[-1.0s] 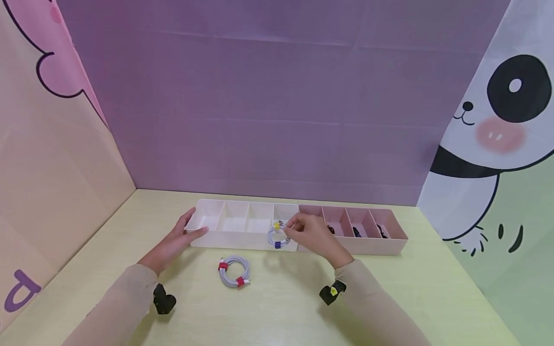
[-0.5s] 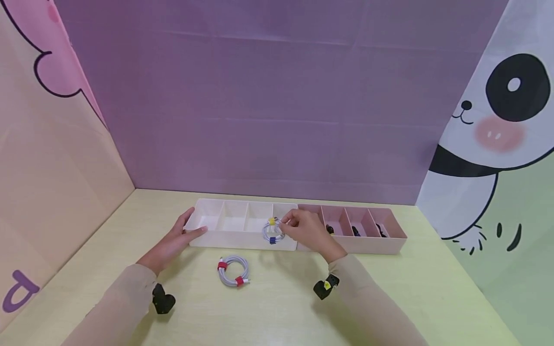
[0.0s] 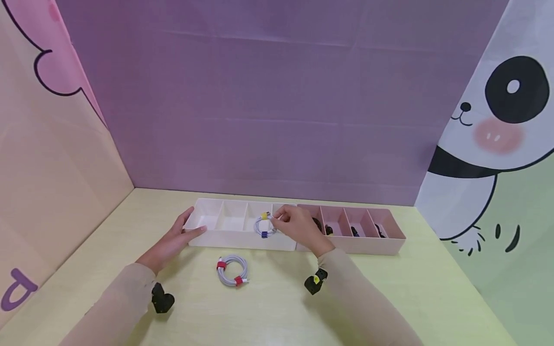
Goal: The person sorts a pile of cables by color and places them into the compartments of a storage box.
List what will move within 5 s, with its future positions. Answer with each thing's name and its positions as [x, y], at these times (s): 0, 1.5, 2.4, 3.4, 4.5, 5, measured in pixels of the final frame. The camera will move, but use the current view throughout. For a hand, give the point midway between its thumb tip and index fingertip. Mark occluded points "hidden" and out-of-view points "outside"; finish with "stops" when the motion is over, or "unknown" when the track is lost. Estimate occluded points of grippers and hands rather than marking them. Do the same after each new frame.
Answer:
right hand: [265, 220] [259, 214] [256, 217] [253, 224] [247, 236] [245, 240]

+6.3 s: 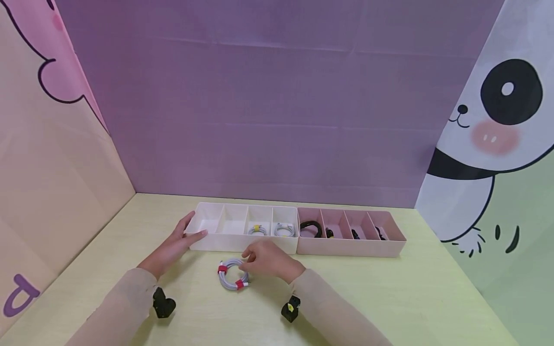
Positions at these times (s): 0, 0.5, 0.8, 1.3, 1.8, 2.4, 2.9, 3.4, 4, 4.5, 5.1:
coiled white cable with red ties: [233, 275] [233, 275] [233, 275] [233, 275] [234, 276] [232, 273] [232, 269] [232, 260] [236, 247] [237, 239] [238, 225]
right hand: [235, 262] [234, 263] [234, 263] [235, 263] [236, 264] [235, 260] [235, 254] [233, 246] [238, 235] [239, 228] [240, 217]

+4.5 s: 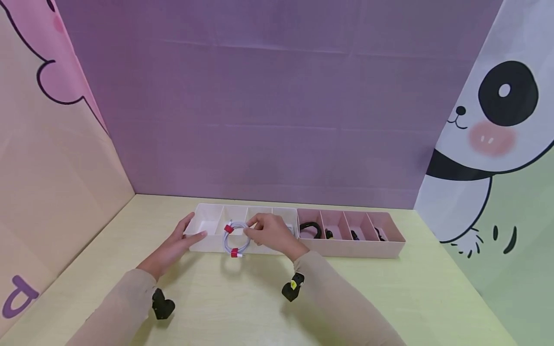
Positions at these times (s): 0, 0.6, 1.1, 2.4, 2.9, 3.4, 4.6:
coiled white cable with red ties: [236, 239] [238, 226] stops
right hand: [238, 229] [239, 218] [239, 213] [238, 212] [239, 215] [242, 217] [267, 225]

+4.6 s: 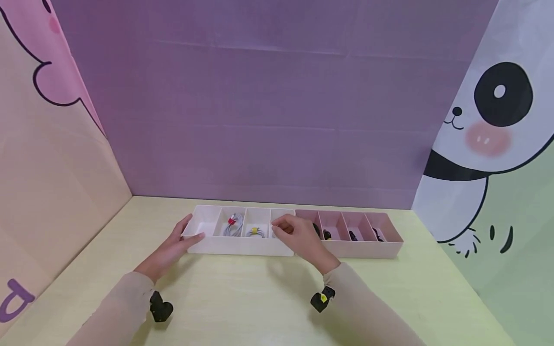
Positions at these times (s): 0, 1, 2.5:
right hand: [265, 226] [294, 234] [343, 239]

